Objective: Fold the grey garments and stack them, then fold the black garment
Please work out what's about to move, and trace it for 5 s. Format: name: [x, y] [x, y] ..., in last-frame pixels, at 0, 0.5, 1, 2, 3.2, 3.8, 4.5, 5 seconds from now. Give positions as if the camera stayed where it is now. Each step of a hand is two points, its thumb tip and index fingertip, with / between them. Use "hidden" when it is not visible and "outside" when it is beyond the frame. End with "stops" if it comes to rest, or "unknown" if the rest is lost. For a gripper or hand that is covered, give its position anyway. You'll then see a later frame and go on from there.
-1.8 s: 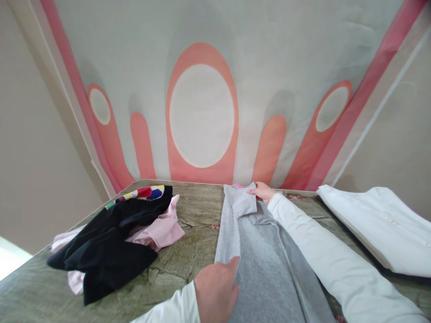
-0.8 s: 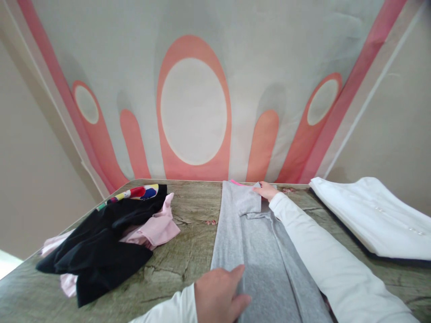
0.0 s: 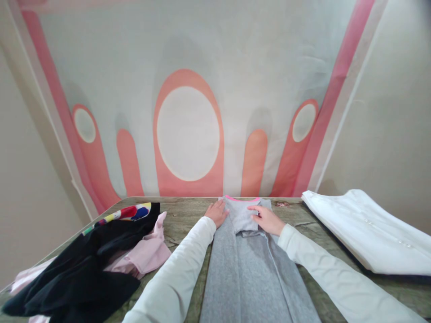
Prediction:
grey T-shirt with pink collar and print: [249, 260] [251, 260] [251, 260] [256, 273] [256, 273] [256, 273] [257, 275] [257, 277]
left hand: [228, 211]/[226, 203] [224, 203]/[225, 199] [221, 198]/[219, 198] [242, 231]/[240, 218] [248, 236]/[246, 219] [229, 285]/[229, 255] outside outside
right hand: [253, 217]/[247, 210] [255, 208]/[255, 206] [260, 208]/[255, 201] [256, 235]/[249, 225] [260, 237]/[254, 220] [285, 279]/[274, 249] [254, 312]/[244, 308] [252, 285]/[244, 259]

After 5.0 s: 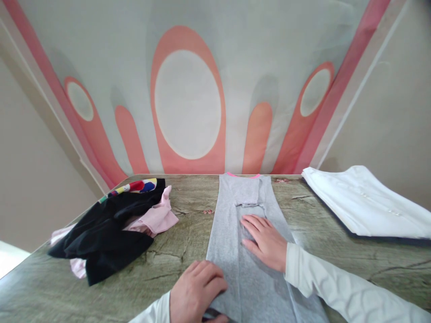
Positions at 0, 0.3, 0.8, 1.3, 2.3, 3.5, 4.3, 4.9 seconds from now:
grey T-shirt with pink collar and print: [251, 235] [254, 233] [259, 229] [259, 229] [261, 228] [263, 227] [268, 228] [268, 228]
left hand: [225, 319]/[228, 294] [216, 292]/[230, 275] [207, 268]/[212, 251] [202, 266]/[212, 263] [199, 266]/[214, 263] unknown
right hand: [246, 241]/[240, 223] [245, 236]/[244, 215] [249, 225]/[254, 211] [251, 221]/[245, 214] [246, 224]/[240, 224] [241, 230]/[238, 209] [331, 253]/[308, 245] [340, 294]/[318, 282]

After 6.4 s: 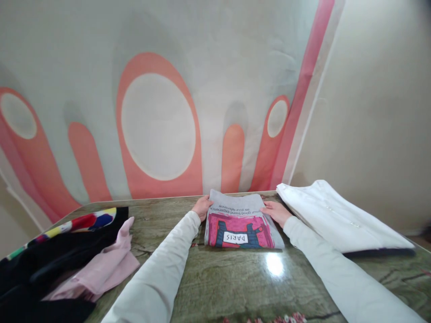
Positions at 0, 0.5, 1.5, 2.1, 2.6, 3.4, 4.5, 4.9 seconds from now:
grey T-shirt with pink collar and print: [241, 222] [241, 220] [242, 222] [242, 221] [242, 222] [233, 216] [225, 213] [224, 213]
left hand: [218, 201]/[218, 195] [216, 205]/[209, 192] [217, 228]/[214, 219] [217, 210]/[220, 202] [213, 217]/[217, 208] [201, 222]/[213, 213] [221, 244]/[230, 226] [216, 245]/[225, 227]
right hand: [260, 209]/[259, 204] [264, 208]/[266, 201] [264, 207]/[266, 201] [261, 203]/[262, 198] [262, 204]/[262, 198] [266, 208]/[267, 205] [256, 212]/[261, 212] [256, 214]/[257, 213]

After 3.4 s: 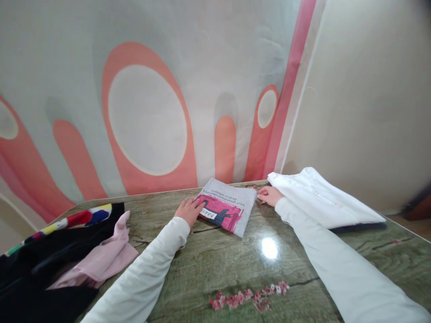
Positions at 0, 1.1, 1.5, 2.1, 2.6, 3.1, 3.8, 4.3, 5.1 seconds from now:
grey T-shirt with pink collar and print: [226, 206] [218, 204] [218, 204] [216, 204] [218, 206] [229, 217] [222, 231] stops
left hand: [195, 214]/[207, 205] [214, 232]/[222, 215] [210, 233]/[218, 217] [207, 241]/[219, 228] [212, 240]/[213, 221] [230, 261]/[230, 243] [192, 222]/[192, 209] [186, 212]/[184, 206] [196, 202]/[192, 205]
right hand: [257, 197]/[258, 194] [247, 201]/[252, 201] [247, 203]/[248, 202] [233, 225]/[226, 211] [225, 238]/[227, 214] [227, 224]/[228, 210] [233, 227]/[233, 218] [243, 204]/[245, 208] [243, 202]/[245, 206]

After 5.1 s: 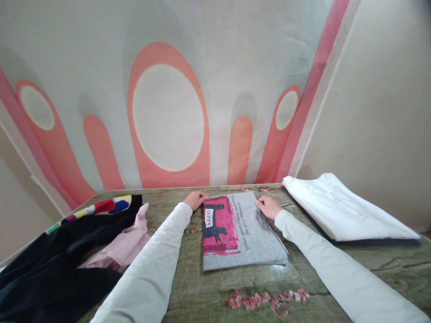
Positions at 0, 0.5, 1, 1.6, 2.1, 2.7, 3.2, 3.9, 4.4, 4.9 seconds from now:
grey T-shirt with pink collar and print: [238, 230] [238, 230] [238, 229] [242, 232] [241, 231] [240, 230] [209, 234] [210, 236] [221, 232] [230, 235]
left hand: [210, 199]/[205, 201] [207, 202]/[207, 196] [243, 221]/[242, 215] [239, 205]/[237, 203] [239, 208]/[235, 205] [222, 190]/[223, 191] [150, 187]/[144, 184] [159, 215]/[162, 203] unknown
right hand: [256, 202]/[259, 207] [254, 204]/[258, 200] [254, 206]/[256, 198] [241, 213]/[236, 199] [254, 203]/[251, 201] [253, 206]/[249, 202] [254, 215]/[256, 207] [271, 215]/[272, 212] [269, 227]/[265, 214] [280, 204]/[270, 198]

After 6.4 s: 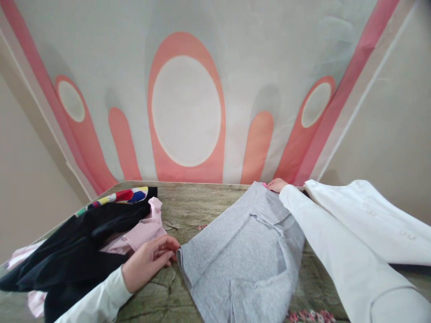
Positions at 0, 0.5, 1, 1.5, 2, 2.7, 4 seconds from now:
grey T-shirt with pink collar and print: [246, 247] [248, 247] [248, 246] [250, 247] [250, 246] [251, 246] [256, 241]
left hand: [176, 255]/[178, 252] [178, 257]/[186, 250] [178, 251]/[186, 248] [180, 252]/[185, 251] [172, 256]/[174, 258] [176, 253]/[184, 241] [179, 279]/[175, 277]

